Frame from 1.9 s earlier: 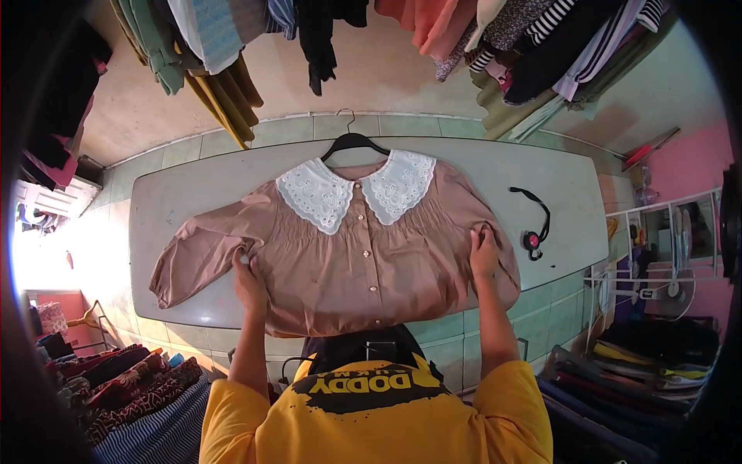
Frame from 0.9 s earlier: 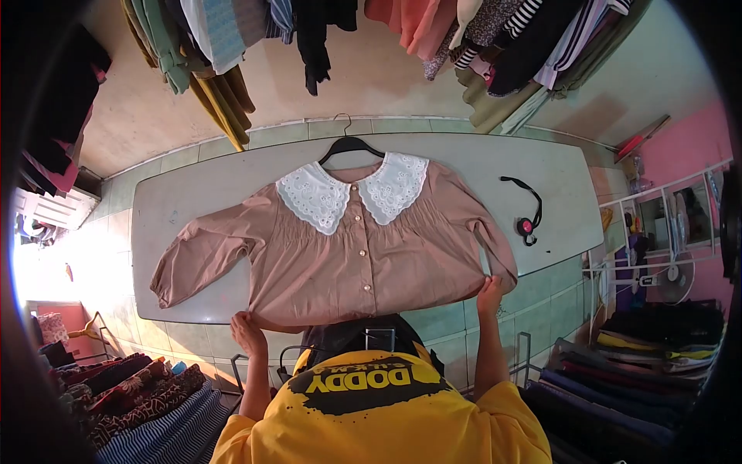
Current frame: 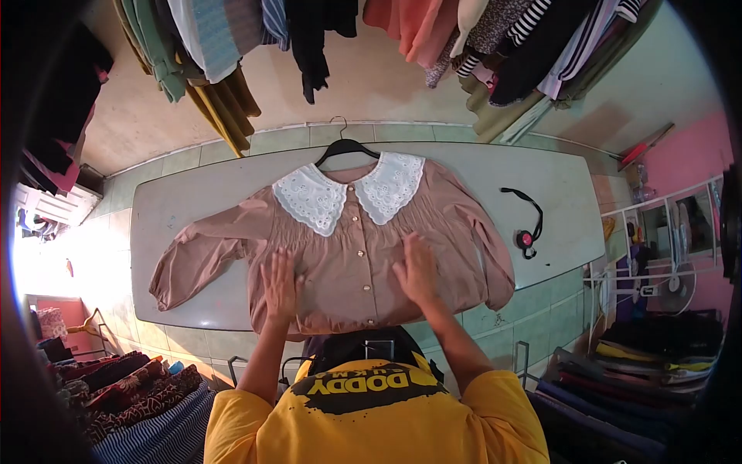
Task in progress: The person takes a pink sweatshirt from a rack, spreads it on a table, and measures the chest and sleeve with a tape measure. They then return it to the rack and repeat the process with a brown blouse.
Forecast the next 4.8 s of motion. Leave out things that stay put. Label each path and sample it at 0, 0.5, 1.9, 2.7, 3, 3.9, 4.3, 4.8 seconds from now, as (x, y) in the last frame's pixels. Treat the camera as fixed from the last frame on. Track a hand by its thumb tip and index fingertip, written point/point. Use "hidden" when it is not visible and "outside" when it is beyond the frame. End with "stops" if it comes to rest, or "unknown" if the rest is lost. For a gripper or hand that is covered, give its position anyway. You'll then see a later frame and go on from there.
black and pink retractable tape measure with strap: (524, 239) (524, 239) (605, 254) (373, 260) (410, 256) (483, 239) (482, 239) (406, 255)
left hand: (296, 280)/(282, 253) (282, 301)/(263, 277) (275, 288)/(256, 268) (276, 268)/(274, 267) (247, 261)/(244, 261) (247, 262)/(242, 262) (247, 262)/(243, 262) (320, 268)/(316, 262)
right hand: (409, 261)/(423, 235) (443, 278)/(458, 256) (596, 260)/(592, 250) (367, 265)/(368, 260) (402, 257)/(406, 253) (474, 238)/(475, 235) (474, 239)/(475, 235) (396, 264)/(400, 229)

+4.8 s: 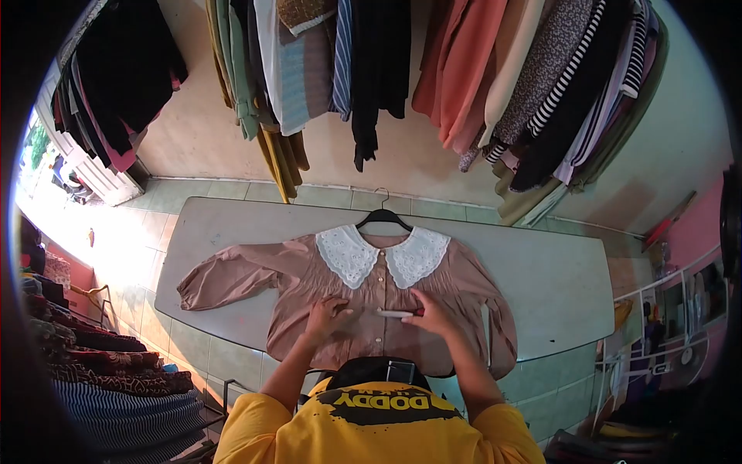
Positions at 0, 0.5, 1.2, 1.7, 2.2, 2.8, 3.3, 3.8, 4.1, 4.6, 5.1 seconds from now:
black and pink retractable tape measure with strap: (419, 312) (449, 295) (482, 275) (405, 268) (412, 255) (466, 245) (466, 249) (464, 248) (413, 268) (517, 385) (543, 355)
left hand: (342, 310)/(340, 305) (316, 326)/(303, 302) (301, 267)/(288, 251) (356, 269)/(353, 264) (318, 247)/(317, 248) (315, 248)/(310, 250) (315, 248)/(309, 250) (315, 248)/(310, 249) (366, 268)/(359, 251) (368, 283)/(362, 260) (429, 304)/(424, 279)
right hand: (409, 318)/(417, 290) (442, 335)/(460, 311) (471, 279)/(480, 264) (401, 264)/(404, 253) (400, 256)/(405, 253) (456, 248)/(458, 247) (459, 251)/(462, 250) (455, 252)/(462, 244) (407, 269)/(411, 255) (512, 380)/(513, 378) (540, 354)/(544, 348)

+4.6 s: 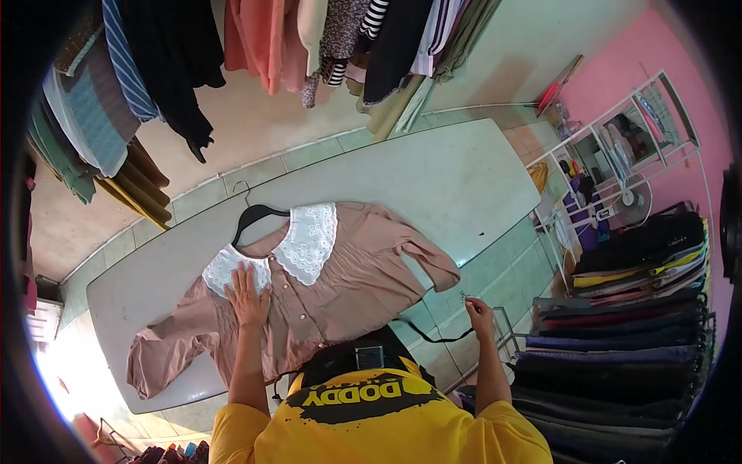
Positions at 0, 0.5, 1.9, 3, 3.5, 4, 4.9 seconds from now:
brown blouse with white lace collar on a black hanger: (300, 304) (301, 299) (313, 285) (296, 296) (296, 296) (296, 296) (307, 288)
black and pink retractable tape measure with strap: (473, 306) (484, 264) (504, 206) (347, 222) (345, 197) (345, 197) (497, 222)
left hand: (267, 287)/(249, 266) (339, 274)/(319, 252) (352, 201)/(345, 191) (333, 230)/(333, 230) (286, 211)/(284, 212) (287, 212)/(285, 212) (342, 228)/(343, 207)
right hand: (465, 304)/(465, 302) (481, 264)/(481, 256) (496, 203)/(502, 196) (338, 224)/(342, 216) (336, 200)/(340, 198) (336, 202)/(340, 199) (488, 201)/(484, 211)

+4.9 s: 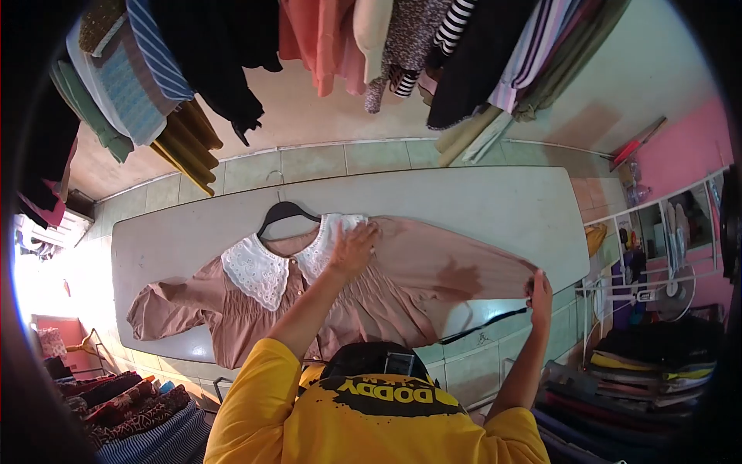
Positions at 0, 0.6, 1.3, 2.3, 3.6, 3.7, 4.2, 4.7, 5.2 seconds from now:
black and pink retractable tape measure with strap: (533, 296) (414, 296) (435, 309) (440, 294) (494, 268) (472, 271) (499, 248) (508, 244) (504, 249)
left hand: (372, 252)/(378, 231) (403, 293)/(402, 290) (366, 219)/(362, 217) (377, 244)/(378, 245) (443, 259)/(440, 249) (459, 267)/(455, 267) (380, 225)/(374, 223) (369, 220)/(364, 218) (367, 221)/(363, 218)
right hand: (531, 271)/(524, 278) (411, 296)/(417, 288) (433, 305)/(436, 306) (432, 295)/(444, 282) (493, 269)/(493, 259) (474, 274)/(476, 261) (488, 247)/(491, 245) (500, 244)/(503, 243) (496, 249)/(501, 248)

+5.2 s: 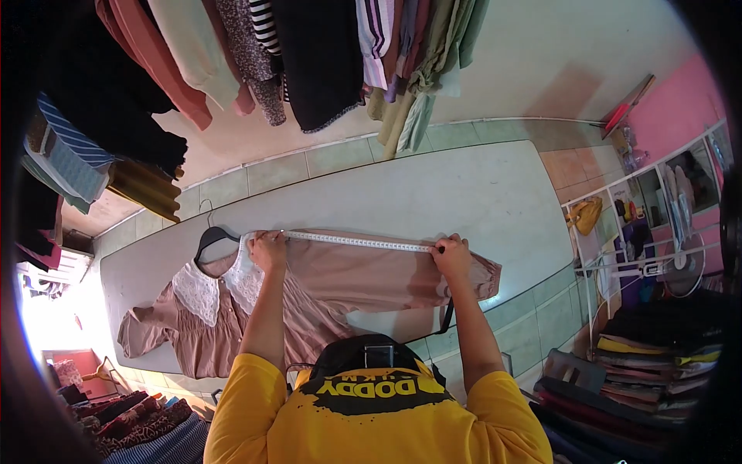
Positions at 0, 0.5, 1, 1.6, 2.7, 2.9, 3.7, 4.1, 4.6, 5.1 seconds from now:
black and pink retractable tape measure with strap: (439, 249) (441, 250) (440, 248) (500, 256) (510, 260) (510, 260) (493, 289) (484, 282) (492, 269) (487, 271)
left hand: (280, 236)/(277, 233) (281, 236)/(275, 231) (416, 276)/(406, 249) (422, 266)/(419, 251) (417, 265)/(419, 250) (418, 267)/(419, 249) (434, 259)/(418, 259) (465, 268)/(467, 257) (487, 265)/(482, 263) (467, 241)/(461, 240)
right hand: (432, 250)/(439, 248) (433, 248)/(439, 247) (434, 249)/(438, 246) (492, 258)/(492, 257) (503, 262)/(501, 260) (502, 265)/(501, 257) (492, 290)/(486, 275) (481, 285)/(475, 270) (483, 272)/(486, 255) (483, 272)/(484, 256)

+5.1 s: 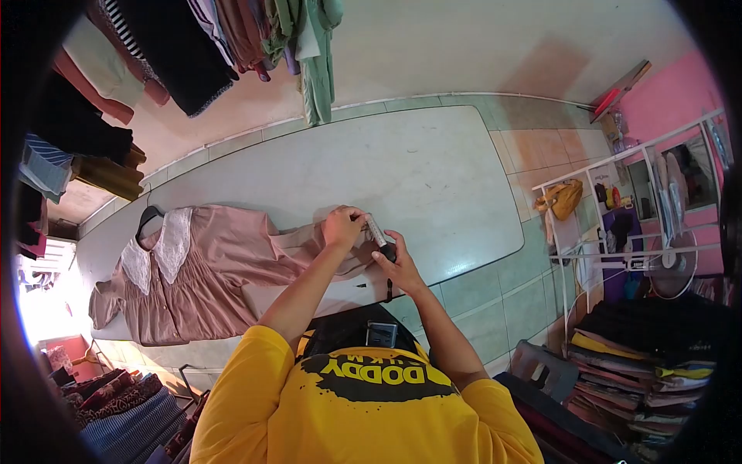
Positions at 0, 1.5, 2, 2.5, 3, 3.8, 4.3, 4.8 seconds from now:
brown blouse with white lace collar on a black hanger: (174, 288) (174, 288) (174, 288) (174, 288) (174, 288) (201, 296) (166, 254) (172, 259)
black and pink retractable tape measure with strap: (388, 252) (397, 271) (394, 257) (386, 270) (314, 336) (328, 328) (221, 263) (242, 264)
left hand: (367, 217)/(362, 215) (365, 214)/(360, 215) (210, 292)/(216, 287) (186, 331)/(192, 329) (125, 298)/(127, 295) (147, 279)/(150, 277) (123, 300)/(123, 301) (127, 301)/(129, 299)
right hand: (374, 253)/(384, 234) (384, 273)/(385, 258) (382, 256)/(393, 245) (377, 269)/(387, 263) (316, 321)/(315, 318) (309, 308)/(320, 315) (206, 266)/(211, 246) (229, 282)/(232, 254)

